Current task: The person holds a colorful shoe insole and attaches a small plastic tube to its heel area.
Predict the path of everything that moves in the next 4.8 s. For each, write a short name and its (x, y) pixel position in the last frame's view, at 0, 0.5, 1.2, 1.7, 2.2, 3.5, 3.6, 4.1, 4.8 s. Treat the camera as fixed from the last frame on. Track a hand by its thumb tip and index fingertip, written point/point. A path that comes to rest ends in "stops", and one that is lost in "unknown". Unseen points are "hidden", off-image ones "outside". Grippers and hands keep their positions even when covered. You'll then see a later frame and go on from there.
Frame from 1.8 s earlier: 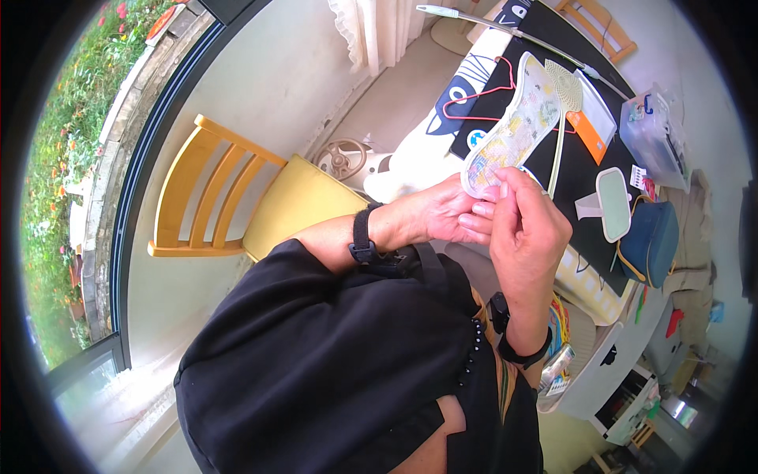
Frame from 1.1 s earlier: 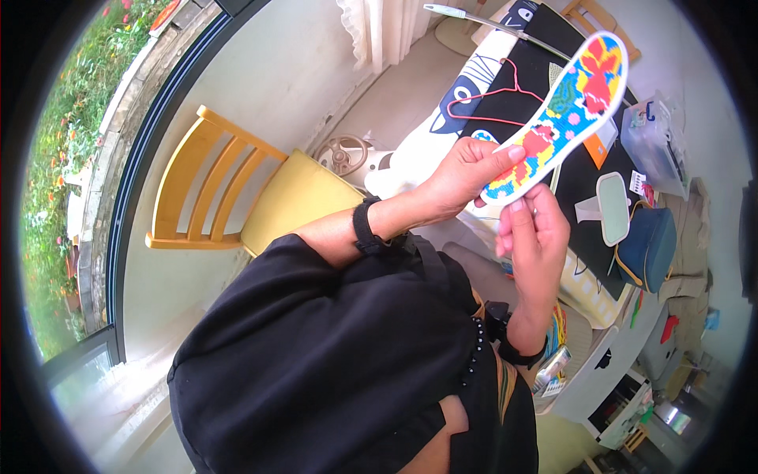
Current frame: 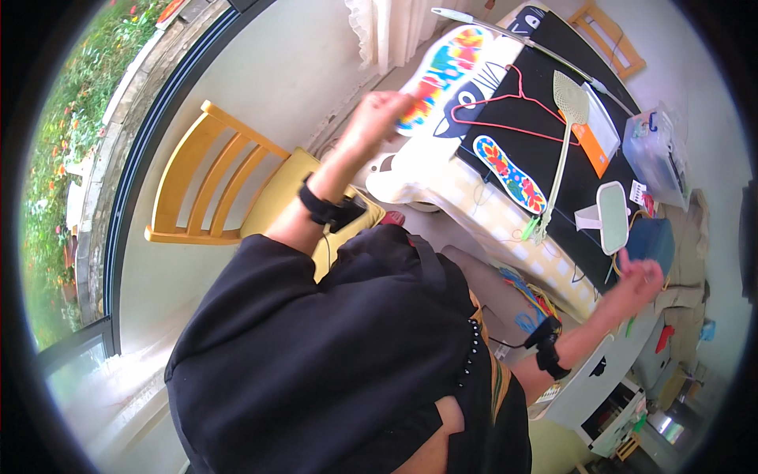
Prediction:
colorful embroidered insole: (441, 77) (541, 113) (558, 119) (586, 145) (577, 132) (535, 125) (540, 119) (558, 121) (413, 46)
needle with blue thread: (649, 273) (501, 187) (505, 188) (534, 197) (577, 208) (505, 175) (506, 176) (532, 187) (671, 307)
left hand: (414, 92)/(420, 110) (506, 136)/(499, 168) (511, 151)/(507, 167) (519, 178)/(492, 182) (506, 161)/(506, 180) (517, 164)/(508, 190) (518, 161)/(510, 189) (521, 144)/(515, 176) (387, 63)/(402, 80)
right hand: (651, 273)/(647, 268) (510, 210)/(511, 186) (513, 209)/(513, 192) (536, 196)/(531, 191) (594, 224)/(590, 201) (512, 190)/(514, 171) (511, 190)/(513, 174) (539, 194)/(540, 186) (661, 280)/(663, 274)

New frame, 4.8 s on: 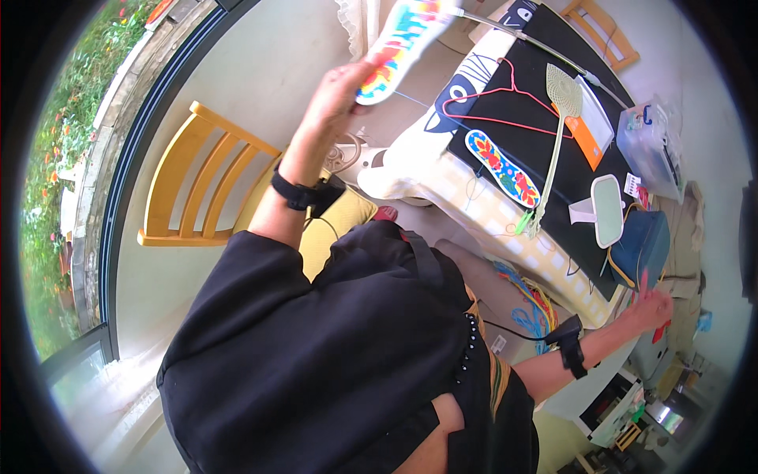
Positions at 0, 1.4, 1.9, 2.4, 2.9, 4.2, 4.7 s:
colorful embroidered insole: (403, 41) (576, 127) (594, 201) (336, 27) (513, 122) (533, 95) (524, 79)
needle with blue thread: (666, 300) (507, 178) (597, 238) (644, 278) (482, 157) (512, 180) (613, 200)
left hand: (376, 59)/(391, 76) (511, 167)/(486, 170) (508, 210)/(495, 207) (331, 48)/(338, 71) (498, 157)/(484, 181) (504, 123)/(505, 161) (504, 117)/(508, 147)
right hand: (656, 274)/(658, 267) (503, 185)/(508, 175) (541, 200)/(536, 185) (639, 271)/(644, 267) (495, 183)/(496, 158) (521, 186)/(517, 180) (611, 212)/(602, 208)

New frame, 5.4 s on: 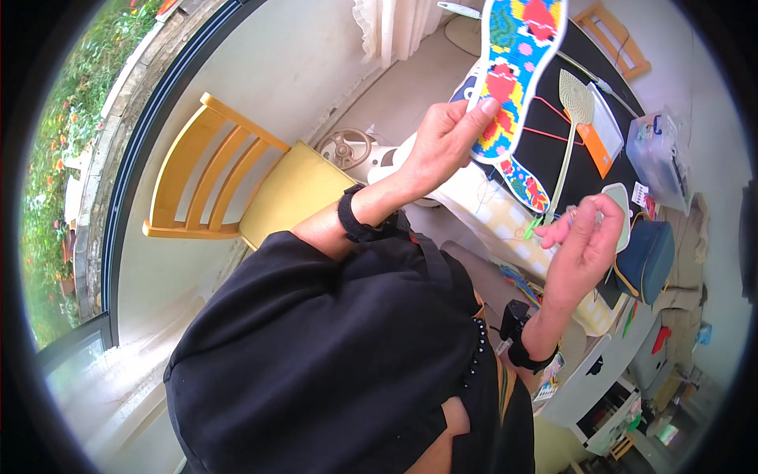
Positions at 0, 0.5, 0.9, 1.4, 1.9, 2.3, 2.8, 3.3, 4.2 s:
colorful embroidered insole: (514, 62) (544, 85) (557, 91) (604, 195) (485, 55) (505, 81) (540, 129) (574, 115) (445, 34)
needle with blue thread: (580, 207) (531, 181) (528, 183) (591, 212) (633, 236) (616, 216) (515, 173) (533, 193) (671, 279)
left hand: (492, 105)/(500, 133) (513, 126)/(520, 153) (523, 136)/(525, 158) (527, 207)/(520, 195) (452, 87)/(470, 106) (495, 130)/(473, 142) (522, 171)/(504, 189) (532, 135)/(538, 174) (434, 57)/(442, 83)
right hand: (585, 205)/(582, 199) (543, 204)/(544, 178) (543, 205)/(543, 179) (528, 218)/(520, 200) (641, 251)/(641, 240) (612, 217)/(610, 208) (530, 197)/(527, 172) (540, 201)/(541, 187) (678, 292)/(680, 286)

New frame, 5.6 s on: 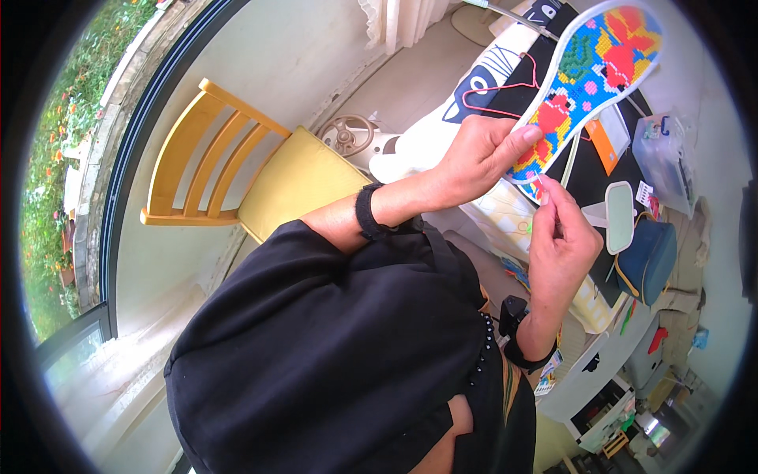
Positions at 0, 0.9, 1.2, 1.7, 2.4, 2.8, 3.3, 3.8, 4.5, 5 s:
colorful embroidered insole: (578, 89) (564, 95) (373, 6) (539, 120) (554, 99) (548, 76) (473, 33) (514, 44) (561, 71) (614, 201)
needle with blue thread: (537, 177) (604, 212) (653, 272) (511, 153) (519, 157) (528, 165) (654, 238) (575, 185) (531, 165) (590, 207)
left hand: (533, 130)/(532, 154) (508, 128)/(502, 164) (382, 34)/(385, 56) (524, 164)/(507, 176) (527, 129)/(522, 162) (524, 111)/(531, 148) (447, 55)/(459, 77) (491, 85)/(499, 115) (525, 118)/(525, 147) (531, 197)/(511, 173)
right hand: (548, 200)/(549, 179) (613, 227)/(611, 209) (648, 269)/(652, 261) (520, 176)/(524, 152) (526, 177)/(530, 161) (534, 170)/(543, 155) (663, 260)/(666, 244) (579, 194)/(582, 183) (541, 186)/(542, 165) (540, 205)/(533, 198)

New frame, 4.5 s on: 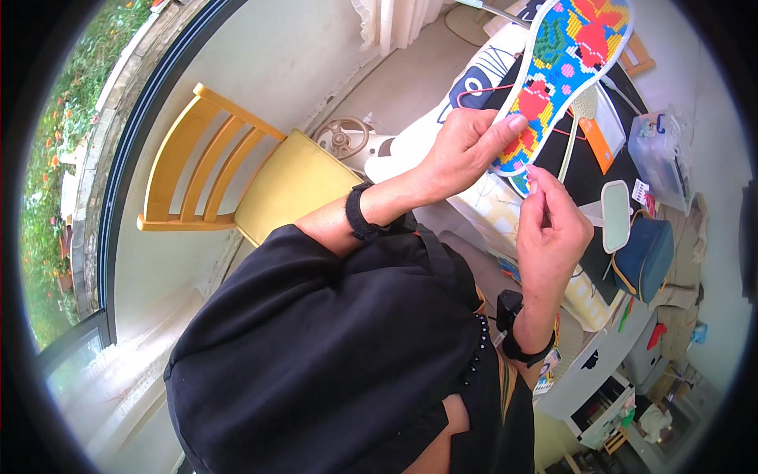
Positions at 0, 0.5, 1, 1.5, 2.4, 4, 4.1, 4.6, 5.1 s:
colorful embroidered insole: (557, 73) (610, 202) (610, 212) (394, 9) (535, 114) (546, 63) (546, 64) (568, 77) (338, 23)
needle with blue thread: (527, 168) (586, 208) (621, 238) (643, 260) (505, 154) (545, 177) (553, 176) (584, 174) (679, 291)
left hand: (521, 122)/(520, 150) (527, 200)/(507, 176) (523, 220)/(524, 211) (384, 40)/(397, 71) (517, 159)/(504, 176) (531, 100)/(530, 132) (530, 99)/(530, 130) (542, 122)/(541, 142) (351, 39)/(358, 48)
right hand: (537, 188)/(538, 168) (536, 207)/(529, 200) (566, 207)/(560, 192) (638, 257)/(639, 253) (519, 177)/(518, 154) (554, 186)/(554, 179) (563, 189)/(563, 182) (606, 178)/(590, 174) (680, 301)/(681, 289)

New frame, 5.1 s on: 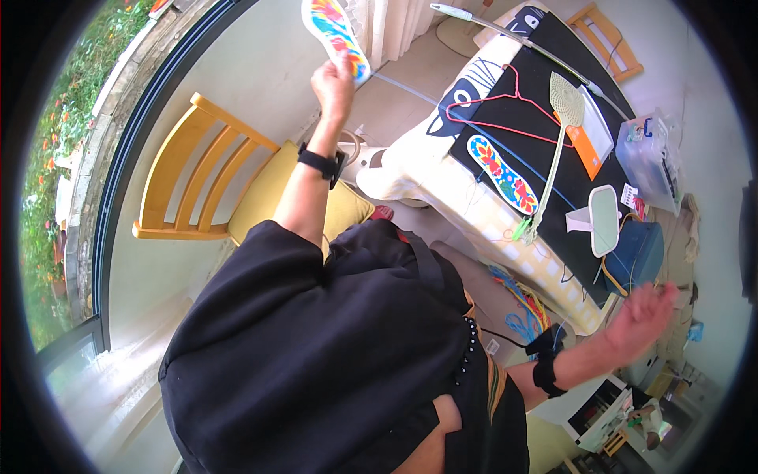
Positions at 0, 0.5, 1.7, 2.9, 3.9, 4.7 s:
colorful embroidered insole: (335, 36) (532, 84) (572, 248) (377, 31) (530, 135) (549, 127)
needle with blue thread: (666, 290) (519, 182) hidden (639, 268) (498, 169) (518, 185)
left hand: (348, 52)/(354, 61) (499, 125)/(503, 153) (505, 235)/(492, 208) (390, 72)/(378, 86) (509, 168)/(491, 187) (526, 155)/(521, 183)
right hand: (667, 299)/(668, 288) (532, 197)/(527, 180) (517, 218)/(524, 205) (635, 268)/(635, 262) (513, 191)/(514, 173) (524, 192)/(526, 184)

